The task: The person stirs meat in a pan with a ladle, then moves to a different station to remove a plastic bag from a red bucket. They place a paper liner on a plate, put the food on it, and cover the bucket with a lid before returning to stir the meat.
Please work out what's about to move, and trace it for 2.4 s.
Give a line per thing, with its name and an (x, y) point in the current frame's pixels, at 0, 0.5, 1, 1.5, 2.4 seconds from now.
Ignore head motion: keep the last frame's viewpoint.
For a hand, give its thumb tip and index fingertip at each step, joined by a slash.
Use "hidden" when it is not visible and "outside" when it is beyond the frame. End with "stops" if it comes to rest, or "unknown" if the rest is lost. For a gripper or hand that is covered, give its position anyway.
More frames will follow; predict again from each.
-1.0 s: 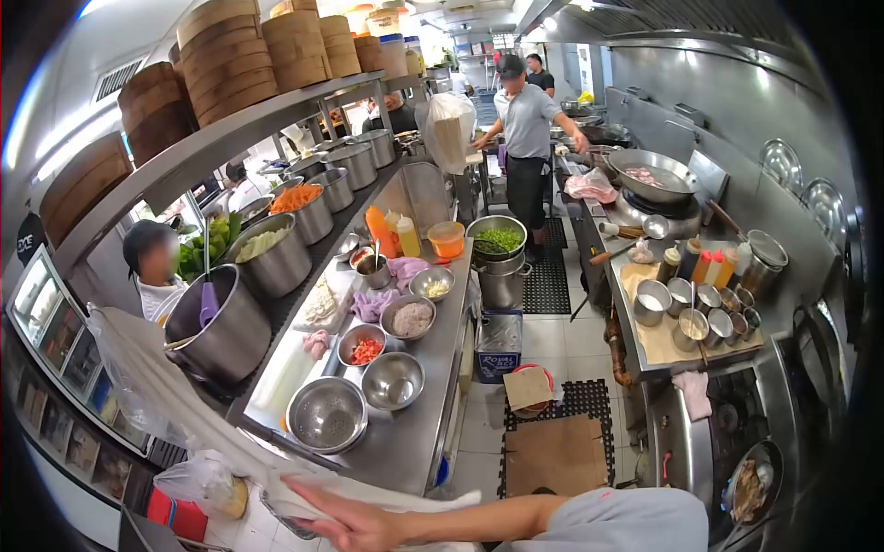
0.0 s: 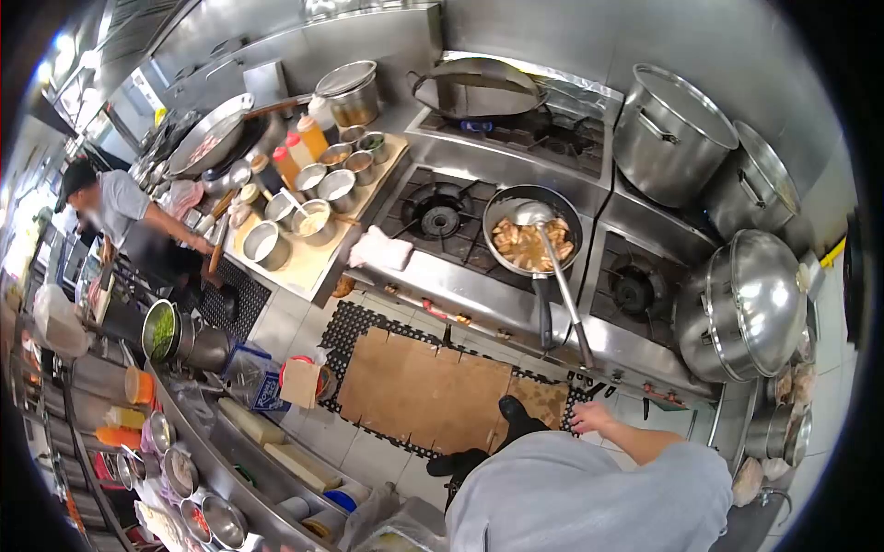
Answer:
long metal ladle: (555, 269) (565, 253) (588, 272) (586, 279) (597, 270)
left hand: (281, 547)/outside (560, 337)/(543, 328) (553, 316)/(545, 326) (543, 311)/(533, 325) (558, 312)/(545, 316)
right hand: (573, 407)/(572, 414) (607, 323)/(604, 292) (630, 332)/(627, 312) (644, 318)/(636, 295) (654, 315)/(647, 293)

